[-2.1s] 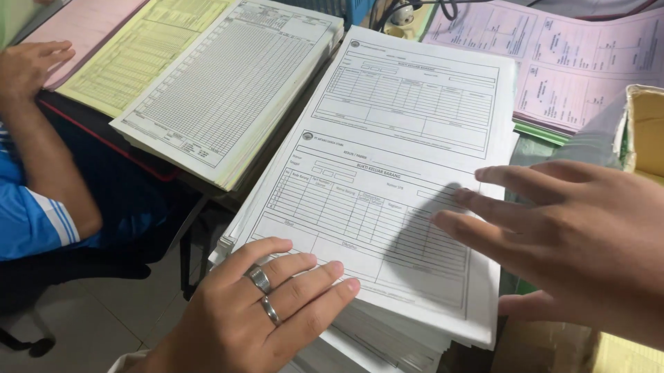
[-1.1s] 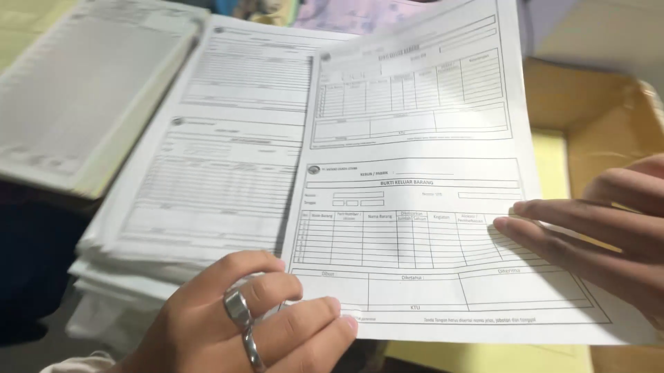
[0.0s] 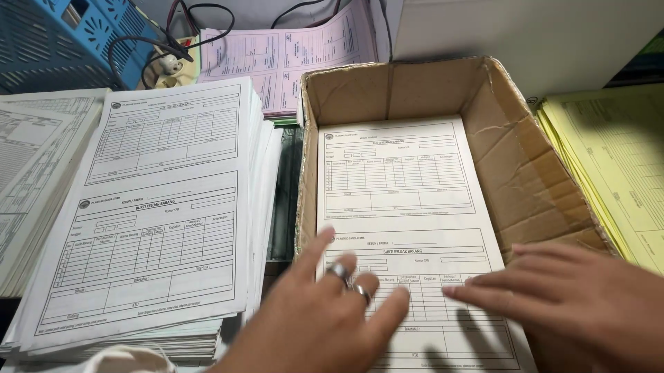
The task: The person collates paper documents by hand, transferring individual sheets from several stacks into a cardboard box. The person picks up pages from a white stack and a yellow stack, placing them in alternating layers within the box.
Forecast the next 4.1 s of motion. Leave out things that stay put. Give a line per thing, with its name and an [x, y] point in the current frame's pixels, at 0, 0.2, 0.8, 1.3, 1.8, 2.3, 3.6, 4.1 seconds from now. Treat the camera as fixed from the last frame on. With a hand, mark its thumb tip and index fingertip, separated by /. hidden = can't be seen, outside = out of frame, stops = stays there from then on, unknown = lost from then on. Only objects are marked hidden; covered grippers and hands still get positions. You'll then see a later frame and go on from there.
white printed form sheet: [407, 236] [410, 231] [410, 231] [412, 213] [413, 200] [402, 202] [403, 204] [460, 178]
stack of collated white and yellow forms: [407, 243] [407, 243] [407, 243] [422, 292] [415, 277] [407, 273] [408, 269] [410, 252]
left hand: [383, 338]/[383, 299] [382, 296]/[374, 190] [469, 343]/[492, 292] [417, 339]/[413, 288] [422, 303]/[423, 261] [416, 287]/[410, 239] stops
right hand: [528, 329]/[453, 280] [560, 177]/[544, 130] [493, 169]/[470, 152] [495, 168]/[468, 153] [493, 173]/[471, 160] [493, 173]/[472, 160] [508, 161]/[489, 144] [516, 155]/[498, 135]

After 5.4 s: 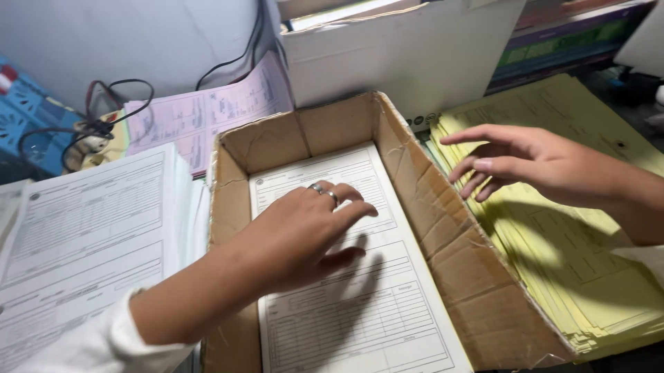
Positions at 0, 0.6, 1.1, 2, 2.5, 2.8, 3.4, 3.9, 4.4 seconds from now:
yellow printed form sheet: [565, 202] [608, 190] [623, 192] [614, 189] [610, 191] [609, 190] [602, 177] [592, 177] [590, 176]
left hand: [361, 259]/[370, 220] [576, 261]/[543, 243] [565, 226]/[571, 234] [559, 238]/[569, 224] [554, 248]/[563, 225] [569, 237]/[586, 206] [594, 218]/[613, 222] [584, 233]/[574, 236] [587, 238]/[576, 244]
right hand: [480, 163]/[442, 144] [536, 211]/[584, 204] [545, 188]/[583, 202] [555, 152]/[573, 168] [544, 175]/[574, 195] [550, 167]/[588, 181] [551, 174]/[598, 184] [551, 173]/[588, 191] [556, 169]/[578, 190]

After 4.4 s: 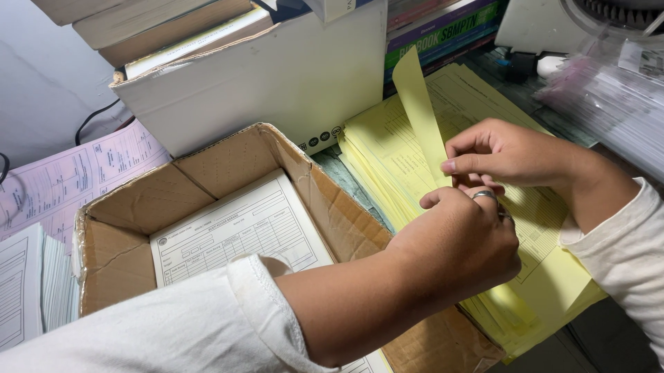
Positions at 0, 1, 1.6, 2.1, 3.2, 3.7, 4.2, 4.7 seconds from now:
yellow printed form sheet: [467, 176] [329, 254] [250, 252] [263, 305] [260, 304] stops
left hand: [477, 238]/[472, 243] [200, 290]/[191, 338] outside outside outside/[258, 339] outside/[268, 342] outside/[267, 348] outside/[267, 348]
right hand: [442, 169]/[466, 186] outside/[395, 295] [359, 316]/[338, 317] outside/[351, 367] [338, 372]/[316, 364] outside stops

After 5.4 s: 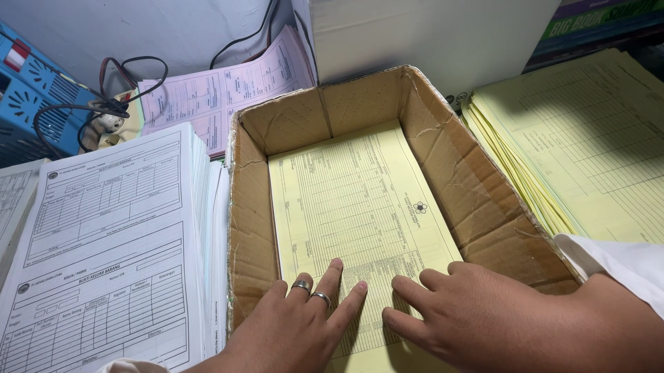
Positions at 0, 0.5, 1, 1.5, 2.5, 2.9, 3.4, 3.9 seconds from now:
left hand: [335, 326]/[362, 284] [335, 326]/[362, 285] [336, 337]/[362, 288] [329, 329]/[360, 288] [332, 330]/[361, 284] [330, 330]/[360, 285] outside/[352, 331] outside
right hand: [424, 327]/[394, 305] [431, 334]/[396, 307] [422, 352]/[395, 310] [432, 323]/[380, 301] [434, 323]/[385, 300] [439, 326]/[384, 301] [466, 364]/[371, 293] [215, 264]/[190, 219]

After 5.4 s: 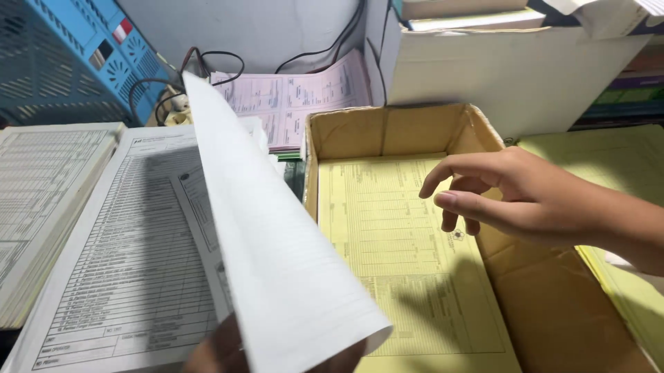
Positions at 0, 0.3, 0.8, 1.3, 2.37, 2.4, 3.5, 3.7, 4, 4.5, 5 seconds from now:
white printed form sheet: [270, 249] [386, 230] [412, 268] [406, 259] stops
left hand: [303, 332]/[324, 324] [447, 344]/[444, 352] outside [423, 355]/[461, 333] [410, 346]/[409, 342] [409, 345]/[408, 342] [407, 359]/[387, 369] [411, 355]/[400, 351] [404, 346]/[403, 343] [407, 348]/[405, 344] [406, 351]/[404, 343]
right hand: [440, 207]/[427, 208] [468, 193]/[435, 153] [467, 231]/[452, 225] [529, 113]/[517, 128] [503, 128]/[510, 160] stops

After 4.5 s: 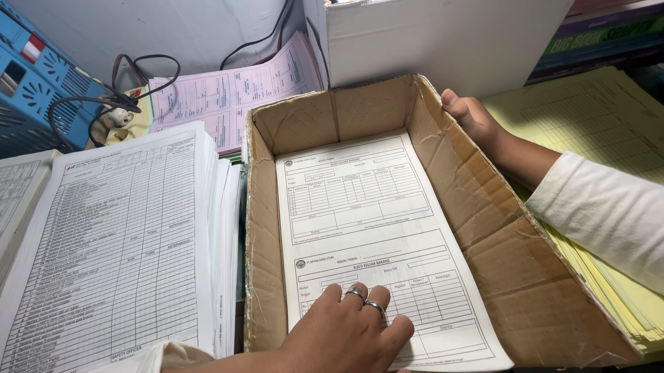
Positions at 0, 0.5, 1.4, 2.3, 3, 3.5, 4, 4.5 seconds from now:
left hand: [382, 331]/[381, 327] [382, 335]/[380, 327] [381, 331]/[379, 326] [400, 332]/[380, 322] [454, 315]/[452, 299] [451, 267]/[446, 273] [541, 299]/[535, 284] [593, 260]/[588, 271]
right hand: [445, 92]/[458, 124] [445, 93]/[460, 124] [445, 93]/[459, 126] [447, 93]/[454, 129] [512, 183]/[571, 181] [507, 183]/[569, 180] [524, 172]/[571, 171] [504, 163]/[572, 160]

